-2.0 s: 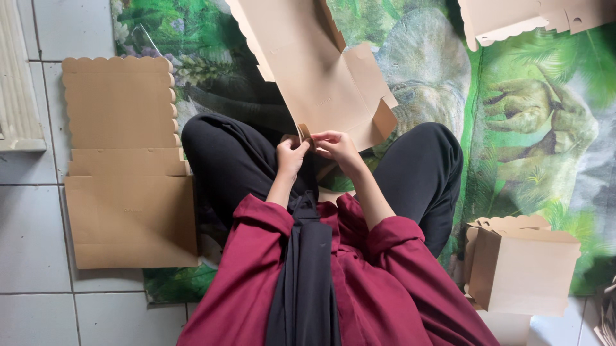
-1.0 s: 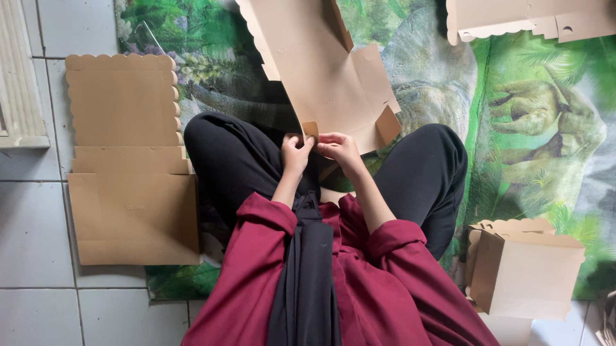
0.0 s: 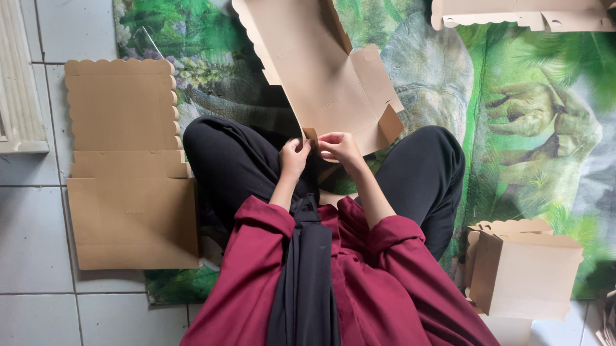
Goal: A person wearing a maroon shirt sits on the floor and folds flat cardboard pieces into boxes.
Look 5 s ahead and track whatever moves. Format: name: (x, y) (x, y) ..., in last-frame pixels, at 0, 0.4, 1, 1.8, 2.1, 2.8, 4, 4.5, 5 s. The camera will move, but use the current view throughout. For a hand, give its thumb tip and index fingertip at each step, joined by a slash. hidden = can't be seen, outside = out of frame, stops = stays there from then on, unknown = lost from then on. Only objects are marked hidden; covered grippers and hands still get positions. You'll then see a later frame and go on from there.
partly folded scalloped cardboard box: (319, 71) (317, 74) (317, 70) (316, 63) (315, 64) (312, 63) (308, 64) (313, 58) (321, 58)
left hand: (311, 140)/(308, 143) (311, 140)/(306, 144) (316, 138)/(311, 137) (318, 134)/(312, 132) (320, 134)/(313, 132) (315, 134)/(310, 133) (304, 127)/(298, 133) (299, 130)/(295, 130) (292, 126)/(289, 124)
right hand: (315, 144)/(317, 140) (313, 142)/(315, 138) (315, 139)/(314, 132) (316, 138)/(316, 133) (317, 137)/(318, 133) (313, 139)/(313, 130) (304, 134)/(306, 132) (300, 132)/(302, 130) (303, 129)/(304, 127)

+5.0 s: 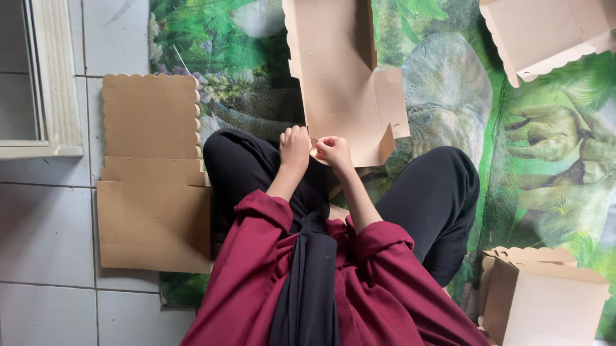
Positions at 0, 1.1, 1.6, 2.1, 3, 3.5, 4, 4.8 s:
left hand: (306, 141)/(303, 139) (300, 144)/(299, 144) (302, 141)/(299, 140) (295, 144)/(296, 144) (354, 146)/(355, 146) (356, 143)/(348, 142) (354, 143)/(346, 143) (356, 146)/(354, 146)
right hand: (317, 144)/(318, 142) (335, 140)/(331, 126) (429, 144)/(432, 136) (388, 136)/(391, 137) (383, 147)/(383, 145) (370, 149)/(372, 146) (361, 148)/(366, 146) (359, 152)/(364, 147)

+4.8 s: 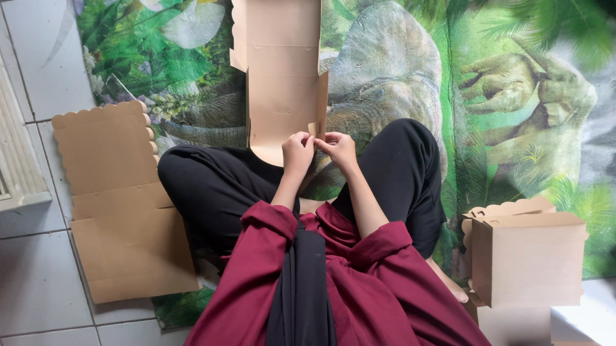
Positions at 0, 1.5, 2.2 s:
left hand: (311, 137)/(309, 137) (312, 152)/(311, 148) (309, 149)/(309, 145)

